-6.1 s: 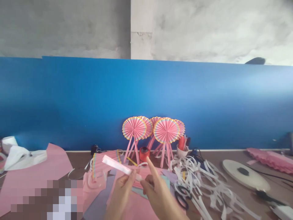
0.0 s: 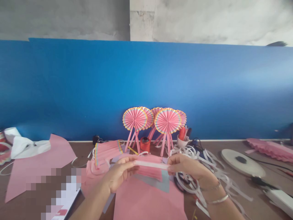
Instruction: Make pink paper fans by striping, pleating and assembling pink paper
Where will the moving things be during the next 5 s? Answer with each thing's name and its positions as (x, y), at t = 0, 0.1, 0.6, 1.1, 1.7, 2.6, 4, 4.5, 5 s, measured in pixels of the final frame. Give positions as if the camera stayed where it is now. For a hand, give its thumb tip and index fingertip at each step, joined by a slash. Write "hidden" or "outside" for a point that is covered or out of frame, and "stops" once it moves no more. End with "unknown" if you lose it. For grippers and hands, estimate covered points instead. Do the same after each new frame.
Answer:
pleated pink paper strip: (150, 164) (150, 165) (152, 166) (152, 167) (143, 159) (142, 167) stops
left hand: (138, 162)/(137, 159) (138, 163)/(137, 159) (137, 163)/(136, 158) (138, 165)/(135, 158) (134, 161)/(131, 155) (142, 166)/(138, 156) (141, 170)/(141, 158) stops
right hand: (169, 170)/(170, 174) (169, 171)/(171, 174) (171, 172)/(173, 175) (171, 171)/(174, 174) (170, 148)/(168, 148) (147, 169)/(144, 172) (147, 171)/(144, 175) (147, 171)/(143, 176) (146, 170)/(145, 178)

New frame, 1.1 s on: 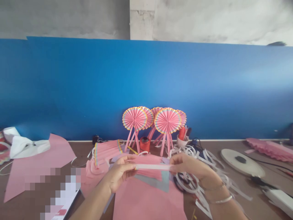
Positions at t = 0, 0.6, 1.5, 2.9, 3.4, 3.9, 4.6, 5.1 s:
pleated pink paper strip: (152, 167) (143, 159) (142, 166) (144, 167) (144, 166) (144, 167) (143, 168) (144, 165)
left hand: (137, 165)/(135, 158) (133, 160)/(131, 154) (142, 166)/(137, 156) (140, 169)/(141, 158) stops
right hand: (170, 171)/(173, 174) (170, 148)/(167, 147) (146, 169)/(143, 172) (147, 171)/(143, 175) stops

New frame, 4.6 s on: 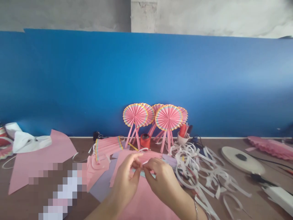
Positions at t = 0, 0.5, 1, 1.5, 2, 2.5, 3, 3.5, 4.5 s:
pleated pink paper strip: (144, 164) (144, 161) (145, 161) (144, 158) (143, 158) (144, 157) (139, 148) (144, 159) (124, 170)
pleated pink paper sheet: (147, 162) (147, 162) (147, 162) (147, 162) (147, 162) (147, 162) (147, 162) (147, 162) (146, 153)
left hand: (139, 166)/(143, 157) (139, 165)/(142, 156) (138, 164)/(141, 154) (139, 168)/(145, 159) (139, 169)/(146, 160) (141, 170)/(147, 161) (125, 147)/(122, 138) (134, 152)/(134, 146) (122, 149)/(125, 148)
right hand: (148, 168)/(145, 173) (148, 168)/(144, 173) (148, 168)/(145, 173) (149, 170)/(144, 173) (149, 170)/(141, 171) (150, 171)/(144, 173) (202, 156)/(202, 159) (149, 166)/(145, 167) (151, 157)/(151, 160)

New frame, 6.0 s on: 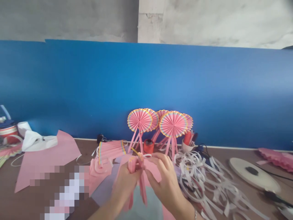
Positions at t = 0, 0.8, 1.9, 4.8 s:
pleated pink paper strip: (131, 180) (135, 185) (138, 187) (140, 190)
pleated pink paper sheet: (146, 176) (146, 189) (163, 193) (144, 191)
left hand: (144, 169)/(144, 168) (148, 179)/(149, 172) (138, 160)/(143, 158) (136, 160)/(140, 163)
right hand: (149, 169)/(147, 162) (164, 157)/(163, 162) (155, 162)/(156, 166) (138, 181)/(142, 186)

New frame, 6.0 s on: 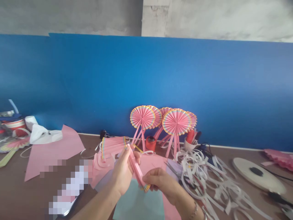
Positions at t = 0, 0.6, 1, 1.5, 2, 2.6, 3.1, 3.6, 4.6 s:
pleated pink paper strip: (136, 167) (136, 169) (134, 167) (133, 165) (139, 153) (149, 171) (147, 169) (147, 171) (135, 156)
pleated pink paper sheet: (138, 169) (139, 170) (136, 169) (136, 166) (141, 155) (151, 171) (149, 170) (149, 171) (137, 156)
left hand: (129, 145)/(134, 148) (130, 146)/(133, 148) (129, 146)/(131, 147) (126, 145)/(129, 144) (142, 155)/(144, 157) (151, 166)/(156, 175) (152, 165)/(153, 177) (153, 168)/(151, 172) (140, 154)/(138, 157)
right hand: (143, 179)/(144, 188) (141, 180)/(146, 189) (139, 179)/(144, 186) (141, 179)/(142, 184) (145, 169)/(146, 175) (152, 165)/(150, 172) (150, 167)/(146, 167) (148, 164)/(148, 172) (159, 151)/(157, 153)

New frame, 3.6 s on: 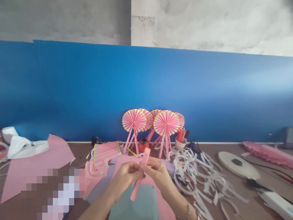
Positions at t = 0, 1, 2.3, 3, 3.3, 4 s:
pleated pink paper strip: (140, 173) (128, 160) (125, 155) (124, 157) (132, 166) (129, 168)
pleated pink paper sheet: (141, 173) (130, 160) (127, 155) (126, 157) (134, 166) (131, 168)
left hand: (145, 169)/(144, 173) (132, 157)/(131, 160) (128, 153)/(128, 157) (126, 154)/(127, 156) (136, 165)/(133, 168) (131, 167)/(134, 168)
right hand: (141, 166)/(141, 174) (153, 153)/(151, 155) (147, 123)/(148, 125) (146, 141)/(140, 135) (143, 163)/(135, 156) (142, 172)/(139, 171)

